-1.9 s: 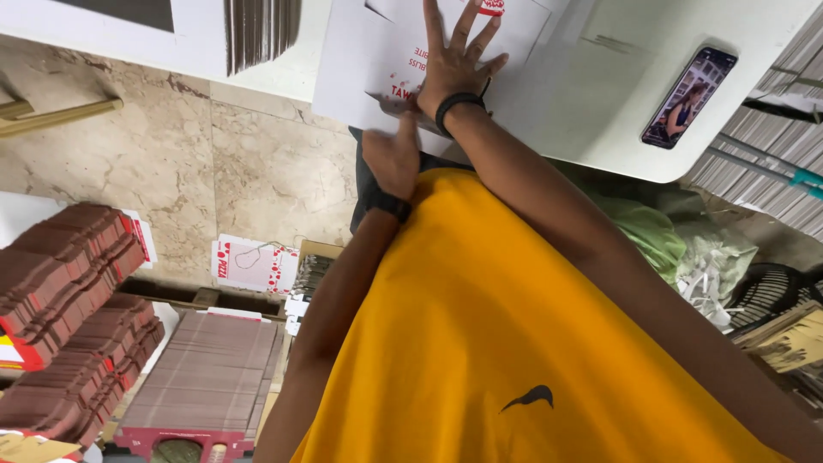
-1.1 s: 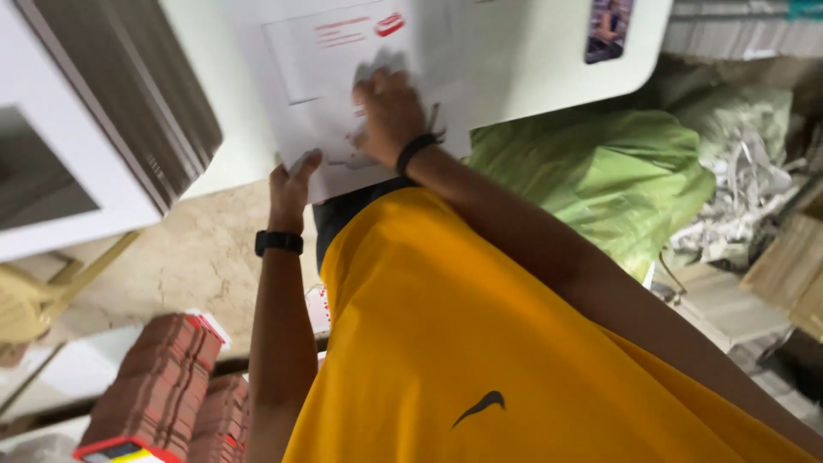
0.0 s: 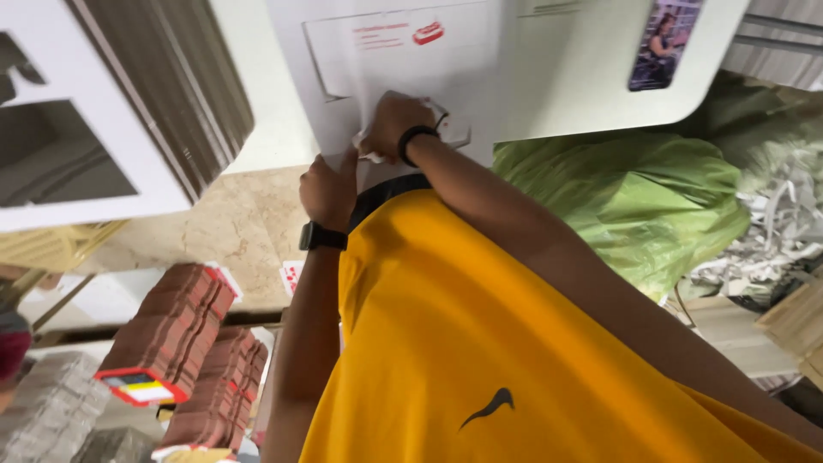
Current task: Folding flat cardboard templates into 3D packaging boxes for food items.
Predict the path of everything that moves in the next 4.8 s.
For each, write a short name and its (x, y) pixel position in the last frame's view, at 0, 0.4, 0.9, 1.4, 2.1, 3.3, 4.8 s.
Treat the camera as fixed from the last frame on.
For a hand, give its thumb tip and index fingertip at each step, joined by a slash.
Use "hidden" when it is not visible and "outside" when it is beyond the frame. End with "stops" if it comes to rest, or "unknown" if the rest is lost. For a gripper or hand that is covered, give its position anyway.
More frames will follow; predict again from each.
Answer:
large white die-cut cardboard sheet: (392, 6) (389, 4) (374, 7) (369, 11) (335, 37) (311, 48) (291, 29)
left hand: (357, 150)/(333, 166) (331, 151)/(301, 121) (325, 135)/(315, 136) (327, 124)/(311, 127) (351, 130)/(330, 145) (337, 125)/(315, 136) (320, 122)/(305, 116)
right hand: (356, 152)/(377, 156) (357, 141)/(377, 152) (326, 131)/(360, 149) (342, 126)/(361, 147) (365, 110)/(362, 127) (344, 128)/(364, 143) (332, 129)/(361, 150)

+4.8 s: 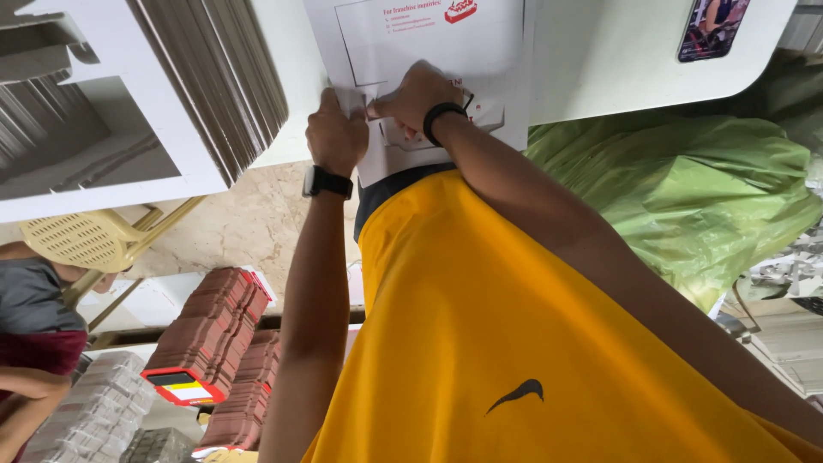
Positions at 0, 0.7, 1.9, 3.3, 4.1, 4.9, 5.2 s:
large white die-cut cardboard sheet: (328, 15) (327, 9) (366, 1) outside outside outside outside
left hand: (356, 108)/(341, 104) (366, 71)/(339, 83) (365, 73)/(329, 77) (364, 74)/(352, 82) (361, 75)/(345, 73) (358, 93)/(333, 97) (360, 63)/(334, 66)
right hand: (369, 108)/(398, 128) (375, 74)/(390, 109) (382, 94)/(390, 113) (391, 102)/(404, 122) (380, 110)/(400, 122) (383, 99)/(396, 110) (371, 71)/(386, 102)

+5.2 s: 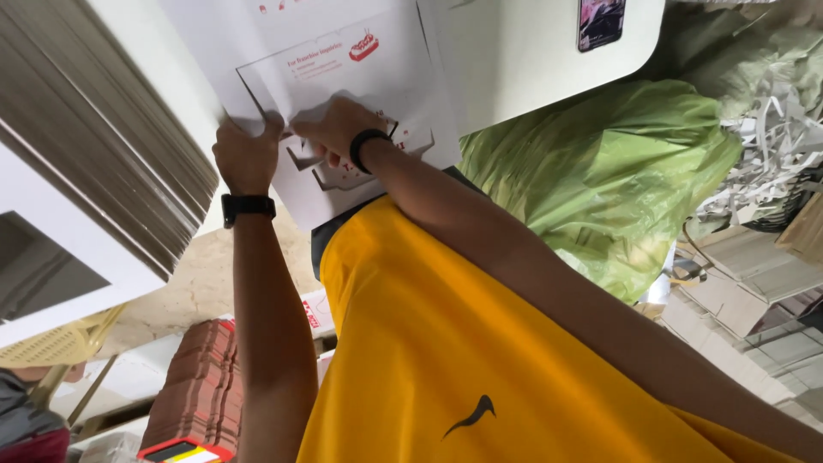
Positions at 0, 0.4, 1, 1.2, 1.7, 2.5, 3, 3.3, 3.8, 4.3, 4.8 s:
large white die-cut cardboard sheet: (321, 22) (284, 33) (232, 85) (244, 90) (304, 43) (318, 45) (324, 40) (322, 40) stops
white Tawkoyaki box template: (347, 100) (354, 105) (351, 114) (354, 111) (349, 124) (347, 126) (355, 119) (351, 120) (354, 120) (344, 119) (337, 119)
left hand: (281, 114)/(256, 121) (318, 140)/(289, 137) (287, 134)/(260, 135) (295, 133)/(268, 134) (280, 149)/(257, 161) (406, 76)/(311, 16) (416, 99)/(336, 19) (428, 131)/(349, 50) (436, 129)/(349, 50) (427, 133)/(348, 50) (406, 125)/(348, 49)
right hand: (291, 127)/(314, 152) (314, 118)/(330, 117) (308, 116)/(321, 156) (311, 116)/(320, 146) (447, 112)/(458, 119) (416, 121)/(431, 137) (438, 122)/(441, 128) (434, 119)/(441, 126) (433, 122)/(449, 128) (421, 114)/(440, 127) (408, 111)/(427, 127)

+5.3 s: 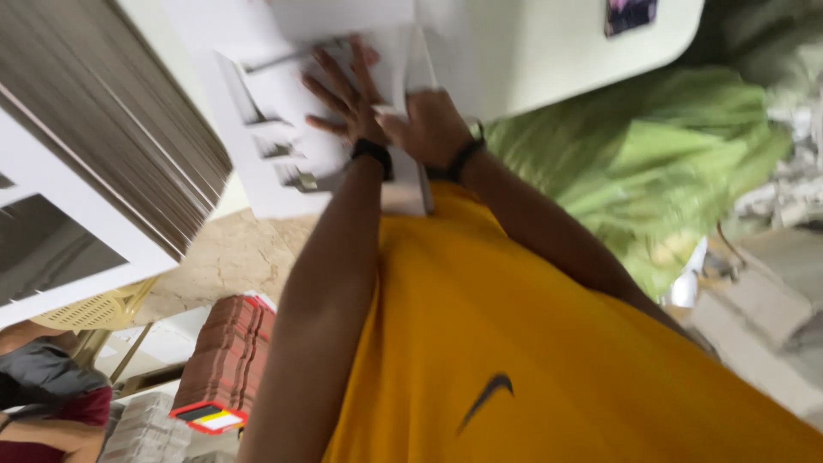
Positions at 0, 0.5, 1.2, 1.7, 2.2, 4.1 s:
large white die-cut cardboard sheet: (321, 23) (319, 26) (315, 10) (331, 40) (312, 85) outside
white Tawkoyaki box template: (341, 113) (347, 109) (341, 113) (421, 179) (506, 298) hidden
left hand: (390, 119)/(352, 46) (403, 114)/(354, 42) (393, 204)/(384, 175) (383, 183)/(375, 156) (453, 294)/(488, 252) outside
right hand: (385, 120)/(419, 129) (437, 148)/(433, 145) (398, 181)/(408, 161) (458, 180)/(470, 167) (531, 356)/(537, 347) outside

